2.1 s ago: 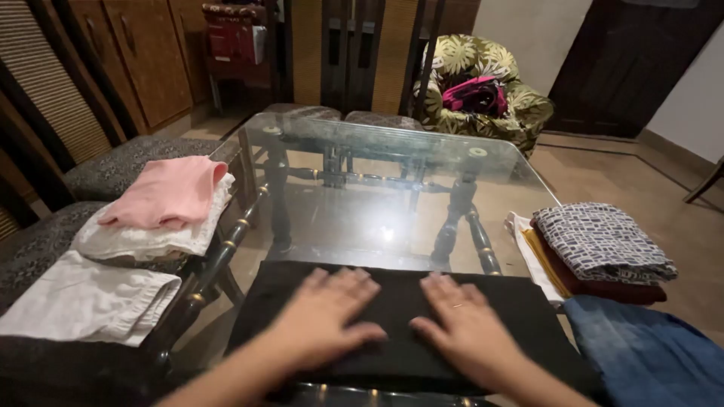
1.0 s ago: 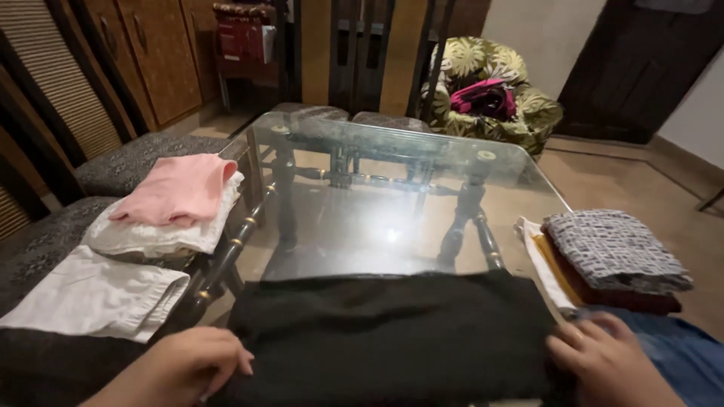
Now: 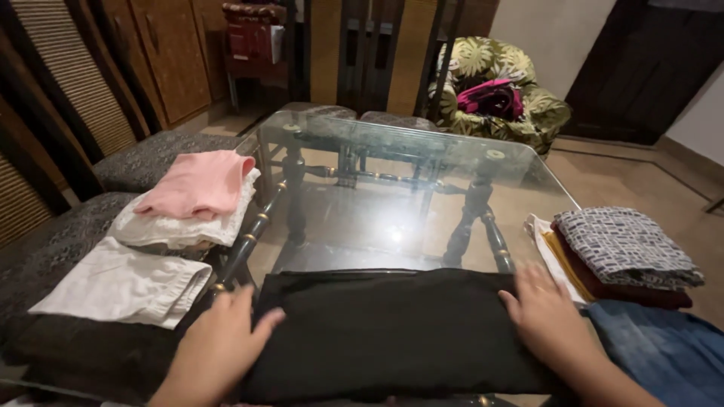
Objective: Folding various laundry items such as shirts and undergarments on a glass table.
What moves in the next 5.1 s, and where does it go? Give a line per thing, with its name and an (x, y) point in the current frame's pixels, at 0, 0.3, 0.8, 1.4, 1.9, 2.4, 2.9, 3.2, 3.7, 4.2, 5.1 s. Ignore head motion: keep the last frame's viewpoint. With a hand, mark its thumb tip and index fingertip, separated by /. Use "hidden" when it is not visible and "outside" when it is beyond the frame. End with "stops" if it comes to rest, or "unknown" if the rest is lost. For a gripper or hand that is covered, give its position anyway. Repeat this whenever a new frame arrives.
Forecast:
black garment: (396, 333) (431, 337) (485, 330) (530, 328) (489, 317) (463, 273) (364, 184) (325, 163) (274, 148) (286, 147) (286, 147)
left hand: (272, 304)/(248, 276) (297, 318)/(282, 306) (465, 228)/(438, 203) (507, 330)/(509, 300) outside/(524, 333) (447, 323)/(465, 293) (326, 217)/(327, 191) (320, 191)/(308, 170) (304, 176)/(290, 158) (321, 182)/(305, 164) (292, 298)/(263, 262)
right hand: (505, 296)/(522, 267) (363, 337)/(366, 294) (477, 291)/(473, 266) (559, 307)/(551, 284) (521, 316)/(528, 284) (473, 333)/(464, 280) (362, 212)/(363, 192) (313, 189)/(316, 168) (272, 181)/(271, 162) (318, 202)/(311, 183) (296, 319)/(277, 283)

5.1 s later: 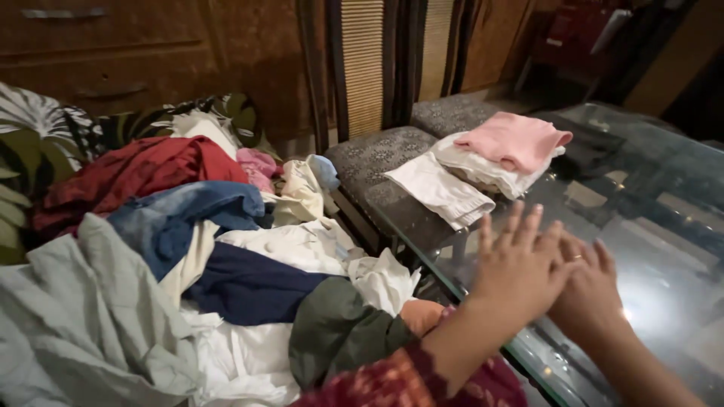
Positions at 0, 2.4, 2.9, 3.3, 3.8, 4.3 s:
white short-sleeved button shirt: (288, 246) outside outside outside outside outside
right hand: (537, 285)/(538, 245) outside unknown

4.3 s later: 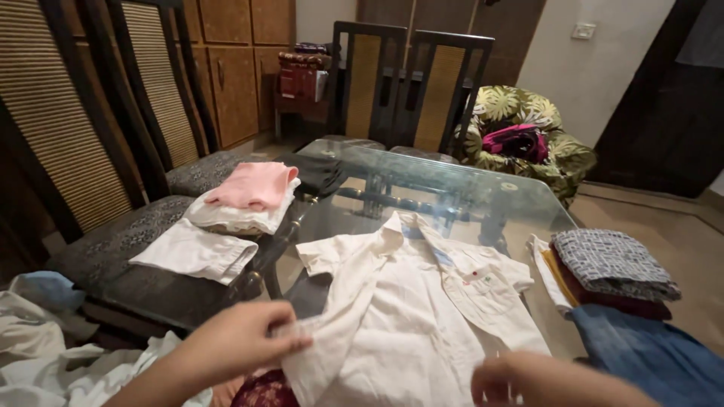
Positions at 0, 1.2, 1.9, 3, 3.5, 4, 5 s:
white short-sleeved button shirt: (407, 317) (409, 305) (415, 315) (414, 314) (414, 316) (413, 314) (410, 298)
left hand: (312, 341)/(290, 337) (392, 270)/(389, 260) (399, 259)/(400, 256) (407, 256)/(408, 256) (405, 253)/(405, 258) (407, 254)/(393, 242) (403, 268)/(403, 258)
right hand: (484, 400)/(492, 399) (414, 266)/(425, 270) (426, 257)/(429, 262) (420, 253)/(416, 257) (411, 259)/(412, 261) (412, 259)/(410, 252) (419, 269)/(422, 269)

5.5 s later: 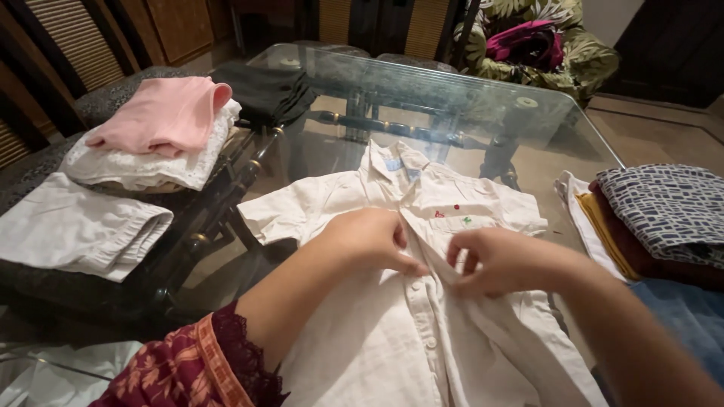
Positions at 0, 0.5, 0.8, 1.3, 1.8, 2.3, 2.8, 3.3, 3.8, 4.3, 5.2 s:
white short-sleeved button shirt: (419, 288) (423, 293) (427, 301) (441, 326) (444, 365) (444, 365) (429, 335) stops
left hand: (416, 279)/(393, 249) (337, 250)/(313, 233) (316, 277)/(294, 240) (315, 374)/(294, 300) outside outside (418, 312)/(413, 303) (420, 321)/(409, 314) (422, 319)/(419, 310) (424, 317)/(425, 310) (418, 308)/(418, 304)
right hand: (451, 283)/(450, 266) (523, 267)/(537, 276) (548, 269)/(561, 269) (595, 355)/(600, 321) (524, 361)/(524, 346) (584, 400)/(556, 373) (432, 318)/(450, 299) (433, 310)/(436, 312) (441, 309)/(436, 307) (440, 312)/(435, 306) (430, 315)/(428, 312)

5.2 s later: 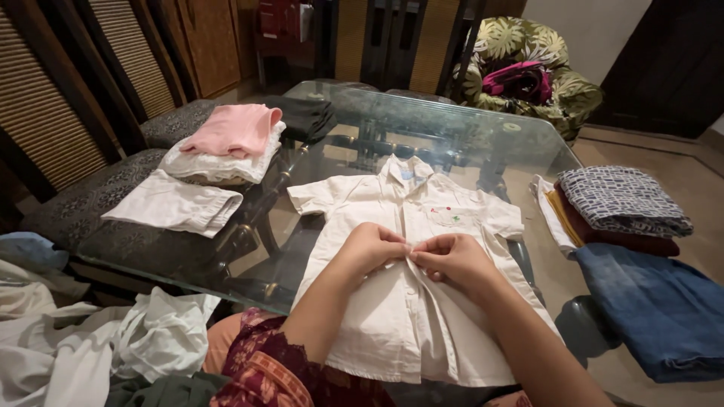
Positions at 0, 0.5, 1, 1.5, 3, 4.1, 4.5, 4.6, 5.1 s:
white short-sleeved button shirt: (413, 263) (413, 263) (409, 263) (409, 263) (417, 268) (414, 246) (411, 242) stops
left hand: (406, 250)/(407, 251) (410, 254)/(388, 230) (407, 249)/(388, 232) (405, 254)/(392, 235) (410, 271)/(402, 267) (413, 278)/(411, 273) (416, 278)/(412, 273) (417, 276)/(412, 272) (422, 273)/(419, 271)
right hand: (414, 255)/(414, 257) (418, 253)/(416, 253) (422, 262)/(408, 247) (414, 262)/(410, 251) (420, 286)/(424, 273) (432, 295)/(435, 294) (435, 294)/(438, 295) (434, 295)/(438, 297) (439, 293)/(439, 287)

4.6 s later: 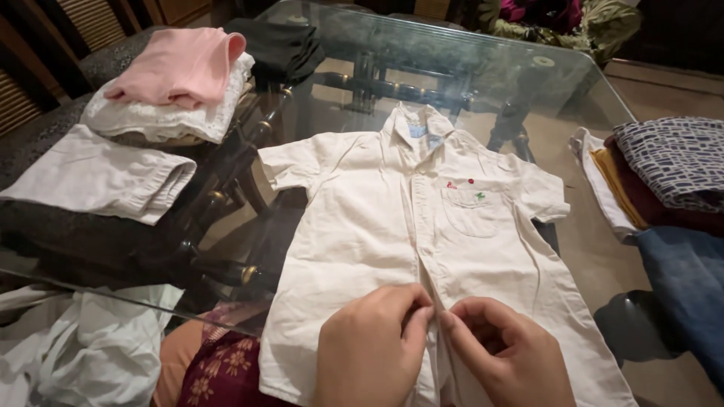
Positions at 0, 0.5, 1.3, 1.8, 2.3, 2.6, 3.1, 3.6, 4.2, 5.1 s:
white short-sleeved button shirt: (421, 251) (426, 254) (433, 264) (433, 264) (435, 268) (428, 280) (428, 280) (428, 280) (407, 214) (412, 209)
left hand: (429, 312)/(422, 304) (437, 312)/(432, 304) (440, 315)/(428, 308) (438, 322)/(419, 308) (442, 313)/(413, 296) (344, 294)/(325, 294) (315, 325)/(277, 274) (405, 202)/(391, 156) (384, 123)/(376, 117) (413, 110)/(410, 141)
right hand: (448, 320)/(452, 319) (457, 326)/(456, 312) (448, 326)/(448, 320) (446, 326)/(446, 317) (450, 318)/(455, 309) (540, 323)/(545, 310) (612, 333)/(619, 311) (432, 197)/(440, 166) (429, 134)/(434, 126) (428, 112)/(429, 113)

